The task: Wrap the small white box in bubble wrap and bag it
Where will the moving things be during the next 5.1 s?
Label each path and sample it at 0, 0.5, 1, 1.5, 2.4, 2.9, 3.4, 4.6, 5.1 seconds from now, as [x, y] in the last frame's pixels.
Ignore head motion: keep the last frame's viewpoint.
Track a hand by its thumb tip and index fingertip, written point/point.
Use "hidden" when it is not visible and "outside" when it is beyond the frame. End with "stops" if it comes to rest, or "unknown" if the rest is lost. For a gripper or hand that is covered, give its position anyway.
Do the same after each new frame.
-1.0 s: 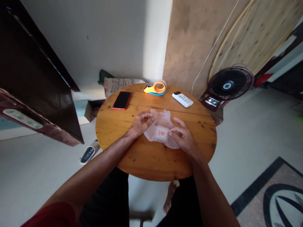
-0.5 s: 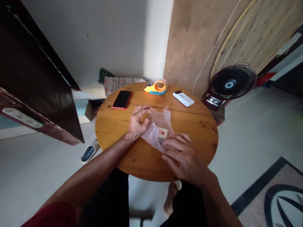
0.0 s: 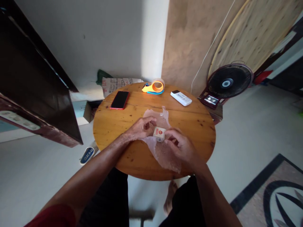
small white box with red logo: [159, 134] [165, 128] [190, 127] stops
pinkish bubble wrap sheet: [161, 141] [159, 141] [161, 139] [154, 136] [158, 134] stops
left hand: [154, 131]/[158, 124] [152, 135]/[161, 125] [155, 137]/[159, 129] [156, 135]/[160, 129] [157, 137]/[158, 124] [156, 132]/[155, 121] [155, 130]/[155, 122] [159, 142]/[163, 127] [159, 142]/[162, 127]
right hand: [167, 141]/[161, 137] [167, 133]/[168, 121] [193, 127]/[194, 121] [163, 142]/[158, 141] [172, 132]/[171, 130] [172, 131]/[171, 129] [175, 131]/[172, 127] [174, 132]/[171, 128] [182, 126]/[183, 117]

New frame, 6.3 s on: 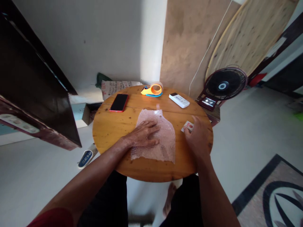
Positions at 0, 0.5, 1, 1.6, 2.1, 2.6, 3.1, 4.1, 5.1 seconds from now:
small white box with red logo: [188, 127] [187, 125] [164, 129] [170, 134] [159, 132] stops
pinkish bubble wrap sheet: [156, 136] [156, 136] [155, 134] [154, 133] [153, 135] [152, 136] [151, 135] [155, 124] [155, 125]
right hand: [186, 127]/[191, 117] [184, 126]/[189, 118] [163, 134]/[165, 119] [169, 136]/[167, 126] [161, 137]/[158, 124] [162, 136]/[158, 124] [162, 148]/[161, 141] [164, 126]/[162, 127] [166, 129]/[164, 127]

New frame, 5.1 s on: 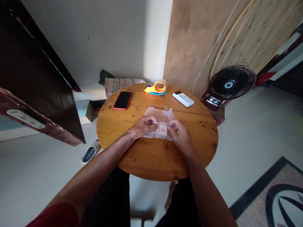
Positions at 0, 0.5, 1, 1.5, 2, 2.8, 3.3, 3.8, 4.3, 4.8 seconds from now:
pinkish bubble wrap sheet: [159, 124] [158, 123] [155, 124] [157, 124] [160, 124] [167, 123] [171, 126] [169, 126] [170, 125] [168, 123]
left hand: [161, 127]/[155, 125] [158, 126]/[155, 122] [149, 127]/[142, 121] [152, 130]/[151, 129] [159, 128]/[159, 128] [164, 131]/[162, 132] [160, 135]/[166, 131] [161, 135]/[168, 132] [162, 135]/[170, 133] [161, 135]/[170, 130]
right hand: [170, 128]/[168, 126] [163, 130]/[161, 128] [164, 131]/[161, 128] [163, 131]/[159, 127] [163, 131]/[157, 127] [166, 131]/[167, 119] [181, 133]/[178, 130] [177, 133]/[179, 124] [177, 129]/[176, 125] [171, 127]/[171, 120]

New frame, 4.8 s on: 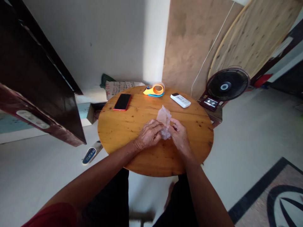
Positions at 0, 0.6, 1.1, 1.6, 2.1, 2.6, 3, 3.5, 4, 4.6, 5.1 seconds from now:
pinkish bubble wrap sheet: [164, 122] [163, 120] [162, 121] [162, 120] [161, 121] [162, 122] [163, 122] [164, 123] [164, 123] [162, 121] [158, 119]
left hand: [158, 133]/[167, 129] [160, 133]/[164, 133] [159, 131]/[160, 128] [163, 130]/[159, 130] [161, 131]/[161, 128] [160, 131]/[162, 127] [159, 133]/[164, 128] [160, 132]/[165, 118] [160, 132]/[163, 117] [160, 132]/[161, 125] [159, 132]/[161, 127]
right hand: [167, 126]/[168, 120] [167, 125]/[167, 120] [162, 133]/[161, 121] [163, 135]/[161, 120] [171, 126]/[167, 123] [168, 125]/[163, 121] [170, 125]/[166, 120] [169, 125]/[165, 121] [175, 124]/[170, 119] [167, 119]/[167, 121] unknown

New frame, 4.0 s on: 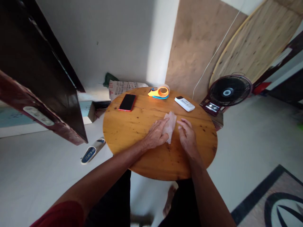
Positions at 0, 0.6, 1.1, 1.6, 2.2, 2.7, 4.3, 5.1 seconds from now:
pinkish bubble wrap sheet: [170, 126] [168, 124] [165, 122] [169, 124] [168, 122] [168, 123] [164, 134] [162, 136]
left hand: [166, 135]/[170, 120] [166, 135]/[168, 129] [166, 135]/[167, 130] [165, 136]/[170, 126] [166, 135]/[171, 129] [167, 135]/[169, 132] [164, 134]/[166, 125] [156, 140]/[162, 133]
right hand: [181, 127]/[176, 122] [172, 122]/[172, 124] unknown

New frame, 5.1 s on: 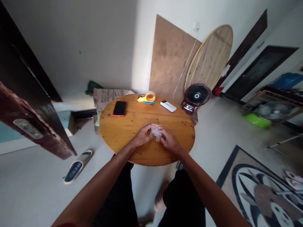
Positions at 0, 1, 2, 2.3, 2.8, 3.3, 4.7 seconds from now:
left hand: [152, 135]/[156, 129] [159, 131]/[159, 131] [160, 134]/[159, 130] [160, 134]/[160, 130] [160, 135]/[160, 131] [160, 134]/[160, 131] [159, 131]/[159, 129]
right hand: [161, 137]/[157, 133] [162, 131]/[160, 132] [161, 132]/[159, 129] [162, 133]/[159, 130] stops

